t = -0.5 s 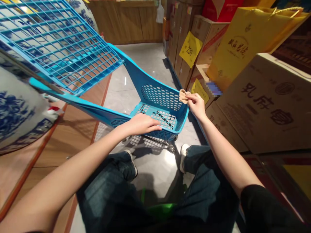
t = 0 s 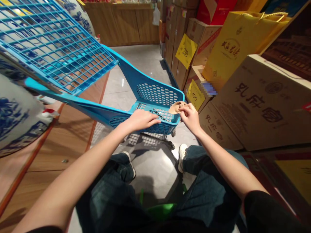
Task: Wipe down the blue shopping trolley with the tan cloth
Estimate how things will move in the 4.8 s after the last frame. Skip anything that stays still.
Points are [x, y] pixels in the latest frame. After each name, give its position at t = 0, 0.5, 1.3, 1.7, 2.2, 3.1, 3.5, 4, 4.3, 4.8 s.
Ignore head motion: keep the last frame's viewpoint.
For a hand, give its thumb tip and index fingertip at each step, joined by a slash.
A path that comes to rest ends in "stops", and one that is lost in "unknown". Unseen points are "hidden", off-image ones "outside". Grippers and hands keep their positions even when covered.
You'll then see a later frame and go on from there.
blue shopping trolley: [119, 100] [122, 93] [115, 89] [115, 90] stops
tan cloth: [175, 108] [177, 99] [157, 97] [157, 95] [159, 92] [162, 92] [158, 97] [157, 99] [169, 97] [163, 97]
left hand: [160, 121]/[153, 123] [168, 105]/[162, 106] [138, 99]/[138, 99] [127, 99]/[126, 102] stops
right hand: [181, 112]/[177, 112] [181, 104]/[175, 104] [159, 106]/[154, 105] [162, 98]/[159, 98] [161, 96]/[155, 96] [164, 97]/[160, 94] [164, 99]/[159, 95] [163, 100]/[158, 95] [169, 95]/[168, 95] [164, 99]/[161, 94]

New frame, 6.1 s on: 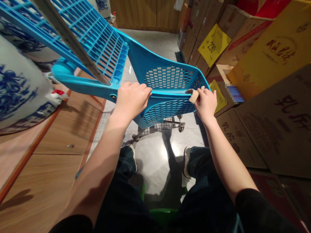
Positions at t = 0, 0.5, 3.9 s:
right hand: [194, 96]/[191, 90] [190, 92]/[186, 96] [193, 93]/[194, 96]

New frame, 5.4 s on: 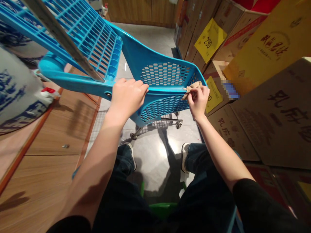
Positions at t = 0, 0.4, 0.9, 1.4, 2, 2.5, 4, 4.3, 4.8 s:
blue shopping trolley: [133, 77] [133, 78] [133, 78] [133, 79] [121, 75] [120, 74] [119, 76] [115, 77] [112, 78]
tan cloth: [193, 88] [196, 88] [191, 89] [179, 93] [159, 92] [130, 89] [111, 78] [75, 33] [98, 71]
left hand: [147, 90]/[147, 92] [148, 90]/[147, 92] [148, 90]/[148, 93] [148, 90]/[149, 93] [105, 83]/[111, 71] [91, 77]/[90, 60] [79, 75]/[89, 76] [84, 75]/[93, 78] [80, 75]/[93, 77]
right hand: [191, 94]/[189, 93] [190, 95]/[191, 97] [184, 96]/[182, 98] [175, 98]/[173, 99] [158, 97]/[157, 100] [127, 96]/[126, 101] [111, 81]/[115, 86] [88, 57]/[87, 57] [107, 89]/[101, 90]

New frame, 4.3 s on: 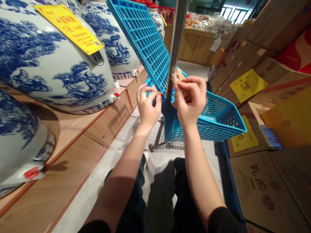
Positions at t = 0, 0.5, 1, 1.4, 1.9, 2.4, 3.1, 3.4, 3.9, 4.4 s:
tan cloth: [177, 78] [169, 95] [170, 97] [170, 92] [173, 73] [177, 83] [174, 74] [172, 87] [168, 93] [168, 110]
left hand: [158, 95]/[160, 97] [157, 95]/[162, 97] [158, 95]/[163, 98] [158, 95]/[162, 98] [158, 94]/[163, 98] [156, 93]/[162, 96] [160, 92]/[165, 86] [159, 93]/[164, 95] [144, 91]/[150, 83] [146, 92]/[154, 90]
right hand: [176, 89]/[174, 89] [169, 107]/[165, 107] [169, 103]/[165, 104] [170, 100]/[163, 98] [172, 86]/[163, 84] [176, 83]/[171, 78] [172, 77]/[168, 62] [169, 83]/[162, 86] [167, 105]/[160, 100] [168, 116]/[163, 113]

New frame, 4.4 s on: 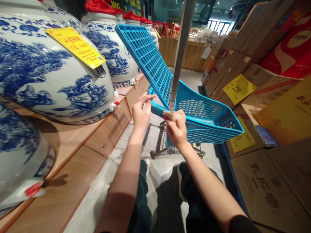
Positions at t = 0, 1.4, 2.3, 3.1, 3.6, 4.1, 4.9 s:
tan cloth: [170, 116] [168, 129] [176, 118] [165, 128] [173, 119] [174, 118] [169, 126]
left hand: [148, 101]/[156, 98] [157, 104]/[162, 103] [169, 113]/[178, 103] [169, 114]/[176, 108] [171, 114]/[176, 108] [173, 116]/[176, 108] [172, 113]/[176, 108]
right hand: [170, 121]/[165, 119] [165, 136]/[160, 136] [175, 124]/[168, 123] [168, 129]/[165, 129] [172, 124]/[171, 123] [175, 123]/[171, 121] [172, 129]/[169, 128]

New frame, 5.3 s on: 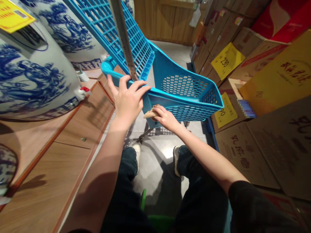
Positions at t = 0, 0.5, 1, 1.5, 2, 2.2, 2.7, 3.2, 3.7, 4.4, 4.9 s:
tan cloth: [151, 114] [150, 105] [149, 105] [148, 111] [148, 108] [149, 106] [171, 109] [176, 109] [173, 111] [182, 116] [183, 118]
left hand: [145, 96]/[154, 89] [142, 94]/[153, 90] [142, 93]/[152, 89] [140, 93]/[151, 89] [141, 94]/[152, 89] [141, 94]/[152, 90] [144, 97]/[154, 90] [163, 106]/[169, 91] [168, 104]/[174, 94] [168, 102]/[173, 95] [168, 102]/[172, 96]
right hand: [153, 116]/[151, 115] [154, 110]/[150, 108] [152, 110]/[148, 111] [149, 112]/[147, 115] [152, 110]/[149, 102] [151, 111]/[148, 108] [171, 111]/[170, 115] [178, 111]/[176, 116] [177, 115]/[173, 116] [183, 118]/[181, 118] [185, 120]/[182, 119]

